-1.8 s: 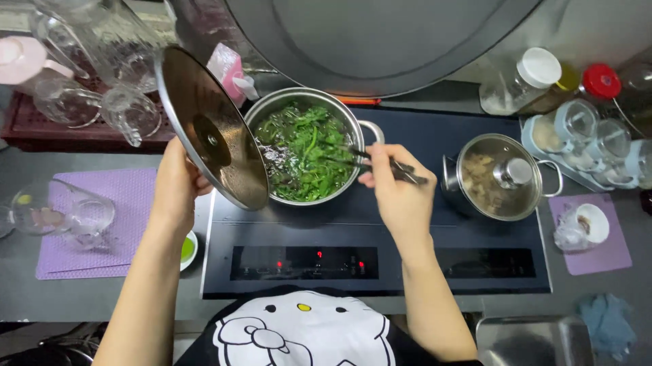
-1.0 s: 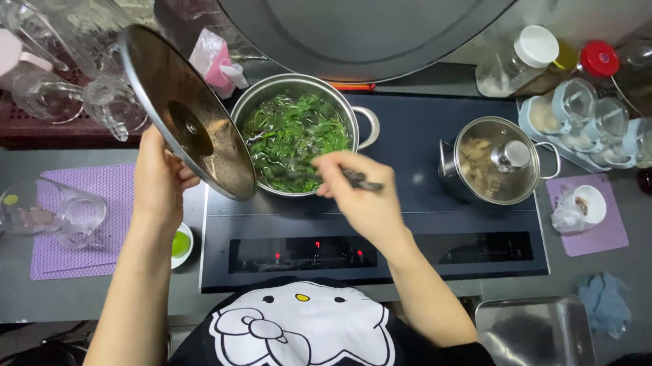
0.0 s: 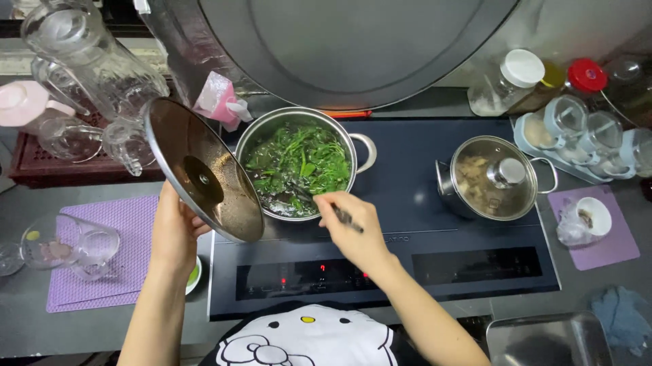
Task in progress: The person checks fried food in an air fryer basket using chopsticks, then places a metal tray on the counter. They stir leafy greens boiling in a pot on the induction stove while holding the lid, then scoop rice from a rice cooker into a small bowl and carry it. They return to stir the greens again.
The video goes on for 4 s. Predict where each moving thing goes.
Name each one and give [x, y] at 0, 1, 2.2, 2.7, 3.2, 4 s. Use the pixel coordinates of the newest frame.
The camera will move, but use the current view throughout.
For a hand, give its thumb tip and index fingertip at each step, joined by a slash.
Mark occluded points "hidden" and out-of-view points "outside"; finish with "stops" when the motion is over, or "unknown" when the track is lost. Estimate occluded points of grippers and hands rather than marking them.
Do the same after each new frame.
pair of black chopsticks: [328, 208] [376, 179] [339, 223] [362, 182] [340, 197] [325, 188]
left hand: [177, 172]/[201, 189] [174, 182]/[201, 198] [176, 184]/[203, 187] [176, 186]/[202, 190] [171, 183]/[203, 191] [171, 183]/[203, 186]
right hand: [321, 201]/[318, 199] [361, 171]/[360, 170] [339, 233]/[328, 217] [350, 182]/[345, 170] [328, 200]/[330, 199] [324, 185]/[321, 185]

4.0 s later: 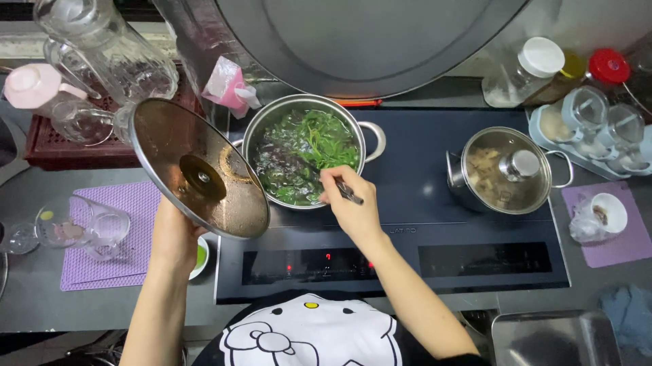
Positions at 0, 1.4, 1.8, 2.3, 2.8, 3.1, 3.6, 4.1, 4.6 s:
pair of black chopsticks: [328, 180] [372, 170] [376, 189] [324, 185] [367, 154] [295, 204] [342, 189] [348, 188] [347, 191]
left hand: [173, 173]/[205, 176] [175, 176]/[196, 196] [174, 175]/[205, 178] [174, 173]/[201, 186] [171, 175]/[193, 196] [173, 173]/[195, 197] [175, 171]/[197, 195] [172, 172]/[200, 193] [176, 173]/[197, 198]
right hand: [327, 177]/[325, 177] [374, 156]/[370, 168] [388, 175]/[378, 178] [332, 175]/[329, 182] [365, 146]/[363, 148] [289, 197]/[291, 194] [346, 180]/[344, 186] [347, 185]/[346, 185] [347, 187]/[345, 189]

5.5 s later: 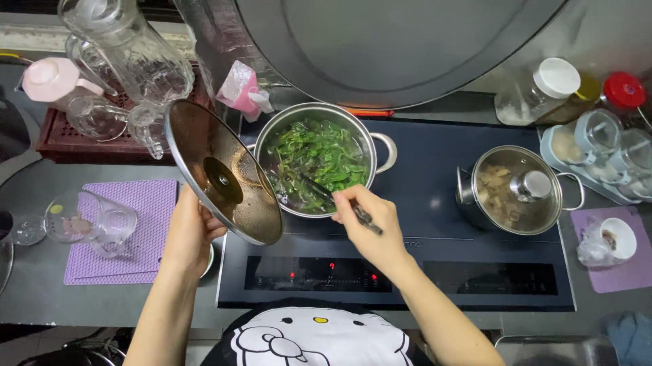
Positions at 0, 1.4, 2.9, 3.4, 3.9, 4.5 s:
pair of black chopsticks: [339, 202] [362, 200] [350, 218] [353, 189] [377, 206] [334, 216]
right hand: [339, 196]/[339, 201] [360, 196]/[356, 193] [344, 221]/[345, 212] [339, 187]/[341, 184] [365, 204]/[362, 199] [333, 219]/[334, 214]

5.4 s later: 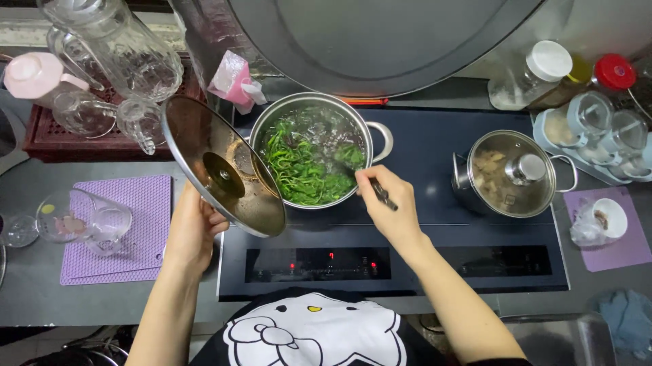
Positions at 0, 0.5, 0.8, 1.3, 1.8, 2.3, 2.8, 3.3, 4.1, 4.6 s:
large glass pot lid: [223, 168] [222, 167] [221, 168] [220, 168] [220, 168] [218, 168] [222, 165] [222, 168] [220, 171] [258, 143]
pair of black chopsticks: [367, 183] [376, 167] [362, 171] [349, 164] [325, 166] [352, 182] [327, 189] [332, 186] [358, 147] [424, 226]
left hand: [199, 170]/[218, 184] [195, 170]/[215, 178] [197, 172]/[213, 180] [197, 173]/[215, 183] [196, 172]/[212, 189] [198, 171]/[214, 187] [201, 172]/[219, 183] [203, 173]/[220, 184] [197, 173]/[218, 190] [223, 142]/[223, 129]
right hand: [358, 177]/[357, 178] [374, 159]/[375, 164] [357, 157]/[359, 166] [349, 158]/[344, 160] [327, 157]/[323, 162] [359, 173]/[353, 176] [328, 180]/[324, 183] [330, 179]/[329, 183] [360, 141]/[355, 142] [451, 229]/[432, 226]

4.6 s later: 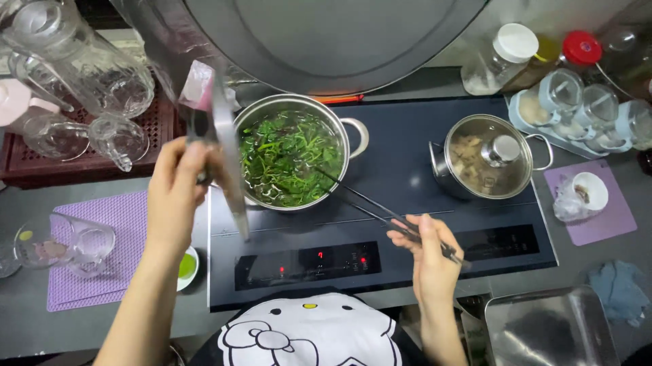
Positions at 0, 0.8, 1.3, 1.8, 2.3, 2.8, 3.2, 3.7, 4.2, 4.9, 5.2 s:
large glass pot lid: [226, 153] [284, 155] [281, 144] stops
pair of black chopsticks: [392, 219] [393, 180] [367, 146] [345, 138] [344, 132] stops
left hand: [190, 155]/[191, 141] [300, 150]/[282, 125] [232, 153]/[206, 126] [188, 187]/[164, 164] [197, 185]/[172, 162] [210, 170]/[195, 157] [210, 170]/[197, 152] [213, 167]/[202, 148] [220, 173]/[207, 154] [240, 226]/[234, 209] [248, 255]/[244, 239]
right hand: [427, 219]/[409, 219] [428, 203]/[413, 191] [377, 161]/[378, 151] [358, 167]/[357, 144] [371, 162]/[355, 133] [375, 165]/[366, 127] [369, 139]/[368, 119] [362, 144]/[360, 132] [372, 149]/[367, 139] [352, 231]/[346, 220] [309, 265]/[302, 251]

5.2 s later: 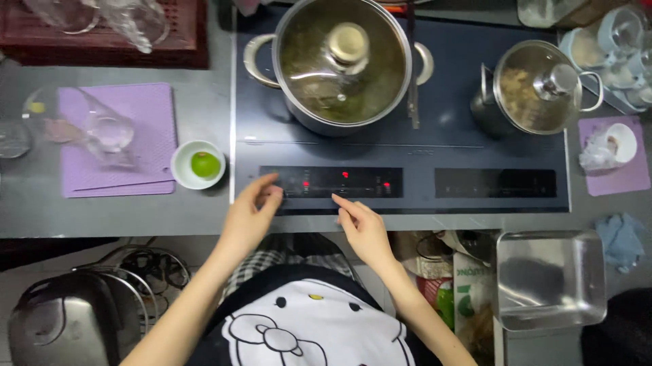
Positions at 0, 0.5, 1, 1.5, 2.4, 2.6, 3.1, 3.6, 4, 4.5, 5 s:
small white bowl with lime: [198, 165] [198, 165] [183, 135] [181, 112] [181, 112] hidden hidden hidden hidden hidden hidden
left hand: [276, 193]/[271, 174] [216, 186]/[167, 156] [206, 158]/[157, 100] [207, 150]/[149, 85] [360, 247]/[370, 219] [439, 301]/[457, 278] outside/[575, 358] outside outside outside outside
right hand: [341, 211]/[335, 195] [303, 222]/[298, 205] [303, 224]/[297, 205] [316, 215]/[311, 195] [468, 332]/[471, 312] outside outside outside outside outside outside

